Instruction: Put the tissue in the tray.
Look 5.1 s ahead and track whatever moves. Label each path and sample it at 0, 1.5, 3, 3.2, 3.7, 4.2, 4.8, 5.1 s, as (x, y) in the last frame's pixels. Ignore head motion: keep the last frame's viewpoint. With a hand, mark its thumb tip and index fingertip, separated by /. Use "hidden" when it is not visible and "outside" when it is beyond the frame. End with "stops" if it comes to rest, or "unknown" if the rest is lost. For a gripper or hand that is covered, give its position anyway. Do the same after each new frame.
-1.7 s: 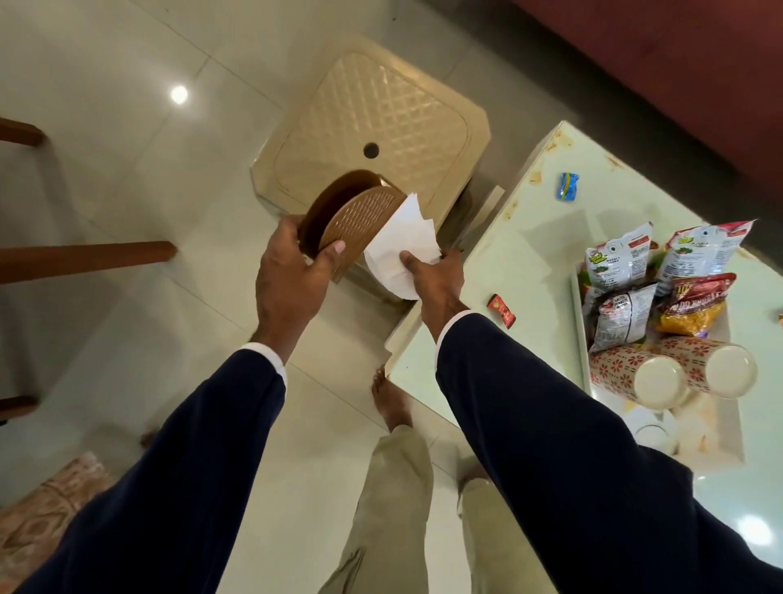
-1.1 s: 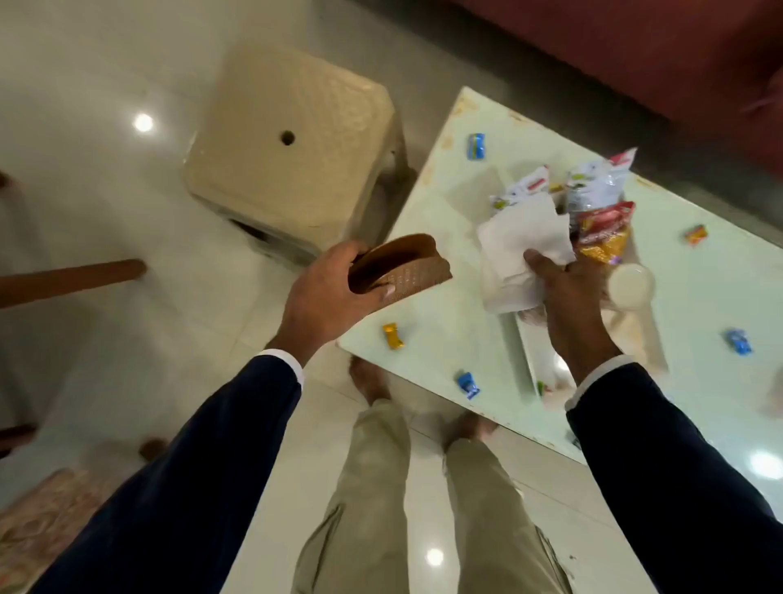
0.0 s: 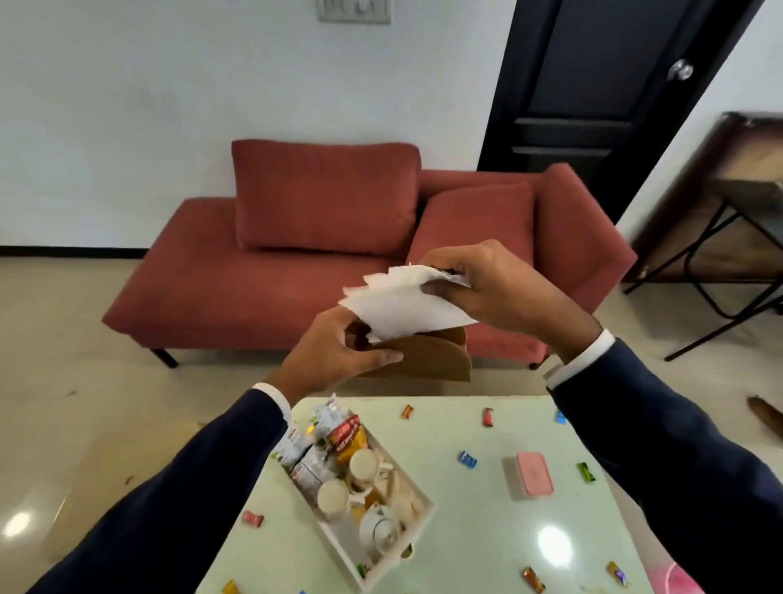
white tissues: (406, 304) (411, 270) (376, 513) (377, 512) (423, 475) stops
brown tissue holder: (422, 353) (407, 317) (374, 507) (378, 510) (420, 483) stops
white tray with snacks and cups: (355, 496) (355, 496) (355, 496) (355, 496) (355, 496) (354, 485) (370, 496) (376, 491)
left hand: (398, 355)/(394, 312) (395, 299)/(388, 247) (368, 519)/(368, 488) (350, 493)/(359, 471) (300, 427)/(298, 411) (313, 434)/(314, 430) (300, 482)/(304, 472) (306, 495)/(308, 482)
right hand: (426, 286)/(421, 284) (401, 309)/(422, 237) (392, 518)/(372, 490) (400, 507)/(394, 474) (411, 540)/(431, 550) (401, 539)/(413, 540) (438, 502)/(445, 499) (442, 484)/(449, 483)

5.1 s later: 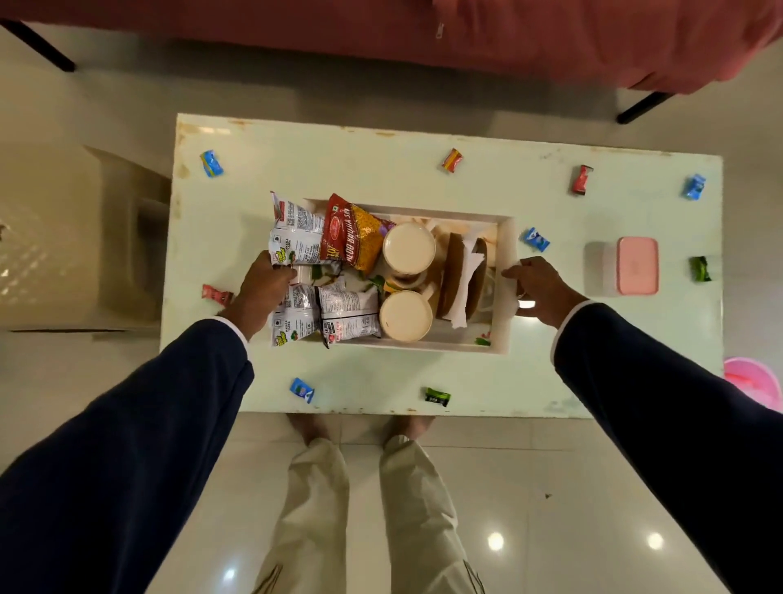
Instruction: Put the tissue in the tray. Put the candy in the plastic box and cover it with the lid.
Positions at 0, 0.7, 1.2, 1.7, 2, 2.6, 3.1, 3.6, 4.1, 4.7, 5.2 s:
clear plastic box: (626, 267) (626, 267) (626, 267) (626, 267) (626, 267) (626, 267) (649, 294) (660, 340) (693, 329) (659, 334) (644, 280)
pink lid: (637, 266) (637, 266) (637, 266) (637, 266) (637, 266) (637, 266) (681, 297) (698, 343) (754, 333) (675, 305) (675, 305)
left hand: (291, 274)/(293, 256) (303, 270)/(305, 255) (275, 307)/(270, 267) (335, 319)/(344, 278) (496, 319)/(521, 286) (601, 299)/(624, 276) (698, 276)/(672, 247) (721, 320)/(694, 302) (748, 310)/(713, 300) (676, 309)/(678, 304) (656, 296)/(647, 280)
right hand: (501, 274)/(506, 272) (502, 265)/(510, 260) (444, 312)/(436, 295) (421, 319)/(417, 295) (579, 311)/(578, 285) (620, 282)/(661, 255) (702, 309)/(682, 284) (721, 360)/(691, 322) outside/(761, 334) (734, 324)/(725, 312) (679, 303)/(661, 287)

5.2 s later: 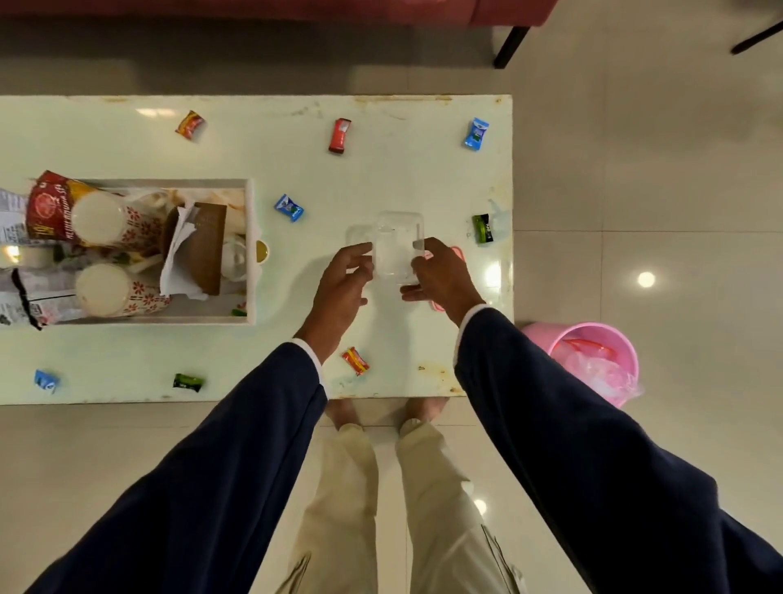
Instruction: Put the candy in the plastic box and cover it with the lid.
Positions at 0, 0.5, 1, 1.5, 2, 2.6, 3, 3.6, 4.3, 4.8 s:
clear plastic box: (399, 245) (384, 239) stops
left hand: (367, 262)/(369, 245) (365, 285)/(359, 253) (272, 415)/(260, 331) outside outside outside outside outside outside outside
right hand: (417, 268)/(412, 251) (410, 280)/(420, 261) (309, 400)/(318, 298) outside outside outside outside outside outside outside

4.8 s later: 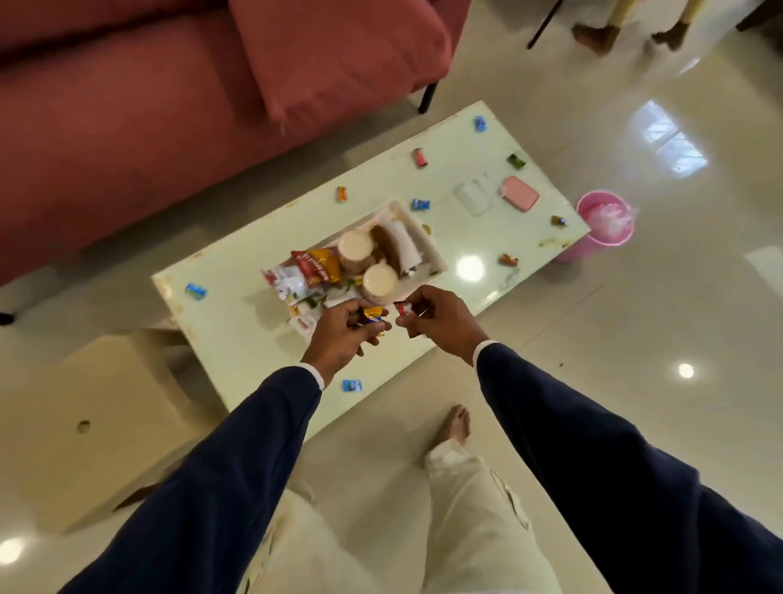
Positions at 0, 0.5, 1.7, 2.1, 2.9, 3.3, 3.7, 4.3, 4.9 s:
yellow candy: (373, 314) (547, 229) (480, 184) (480, 184) hidden hidden hidden hidden hidden
red candy: (403, 307) (583, 245) (480, 185) stops
blue candy: (196, 290) (196, 290) (196, 290) (196, 290) (196, 290) (199, 294) (226, 287) (308, 227) (426, 187)
orange candy: (341, 194) (341, 194) (341, 194) (341, 194) (341, 194) (341, 194) (341, 194) (343, 208) (467, 193)
left hand: (381, 328)/(382, 317) (546, 238)/(552, 236) (488, 197)/(476, 189) (449, 239)/(440, 228) (216, 339)/(201, 327) (200, 297)/(190, 290) (222, 288)/(223, 280) (314, 233)/(307, 227) (430, 198)/(423, 195)
right hand: (398, 323)/(408, 314) (594, 243)/(590, 244) (512, 189)/(505, 180) (478, 195)/(464, 188) (236, 287)/(226, 290) (240, 263)/(230, 265) (299, 220)/(290, 218) (345, 205)/(342, 202) (474, 195)/(469, 192)

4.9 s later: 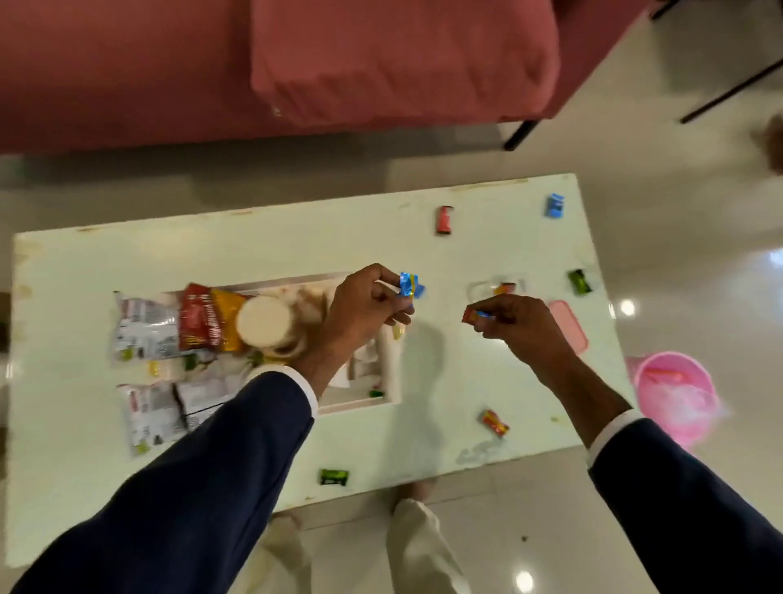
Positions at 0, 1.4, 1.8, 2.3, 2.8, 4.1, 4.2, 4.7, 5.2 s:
blue candy: (180, 504) (180, 504) (180, 504) (210, 507) (420, 420) hidden hidden hidden hidden
green candy: (334, 476) (334, 476) (322, 478) (311, 488) (488, 400) hidden hidden hidden hidden
orange candy: (494, 423) (494, 423) (494, 423) (494, 423) (494, 423) (494, 423) (497, 422) (509, 393) (511, 298)
gold and blue candy: (601, 395) (601, 395) (601, 395) (601, 395) (601, 395) (601, 395) (604, 398) (595, 388) (537, 294)
left hand: (406, 303)/(398, 293) (246, 526)/(261, 516) (155, 542)/(166, 489) (216, 521)/(207, 507) (419, 425)/(434, 433) (503, 429)/(489, 396) (512, 435)/(499, 397) (524, 400)/(525, 392) (525, 301)/(523, 292)
right hand: (479, 327)/(474, 317) (315, 487)/(310, 478) (314, 496)/(314, 476) (311, 495)/(312, 471) (490, 414)/(489, 395) (603, 435)/(609, 411) (597, 419)/(607, 393) (595, 399)/(588, 392) (545, 295)/(541, 292)

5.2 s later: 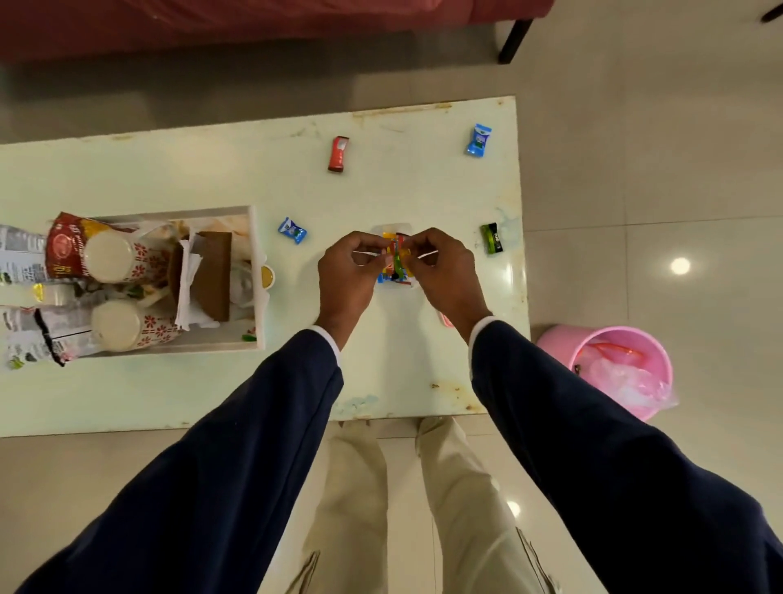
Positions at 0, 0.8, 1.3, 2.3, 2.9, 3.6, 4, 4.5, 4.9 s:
pink lid: (445, 318) (445, 318) (445, 318) (445, 318) (445, 318) (453, 289) (455, 272) (392, 266) (389, 257)
blue candy: (292, 230) (300, 235) (354, 237) hidden hidden hidden hidden hidden hidden
green candy: (492, 239) (480, 239) (446, 247) hidden hidden hidden hidden hidden hidden
red candy: (338, 153) (338, 153) (338, 153) (340, 147) (367, 229) hidden hidden hidden hidden
blue candy: (478, 141) (478, 141) (478, 141) (473, 141) (455, 217) hidden hidden hidden hidden
left hand: (387, 258)/(385, 248) (310, 242)/(295, 230) (353, 245)/(352, 236) (361, 155)/(336, 130) (371, 222)/(365, 212) (359, 289)/(366, 269) (368, 303)/(366, 279) (375, 268)/(359, 238) (368, 257)/(364, 224)
right hand: (410, 254)/(408, 250) (481, 240)/(479, 235) (442, 256)/(441, 239) (452, 158)/(473, 129) (444, 217)/(446, 212) (433, 315)/(470, 273) (439, 292)/(457, 262) (403, 274)/(418, 247) (410, 255)/(422, 231)

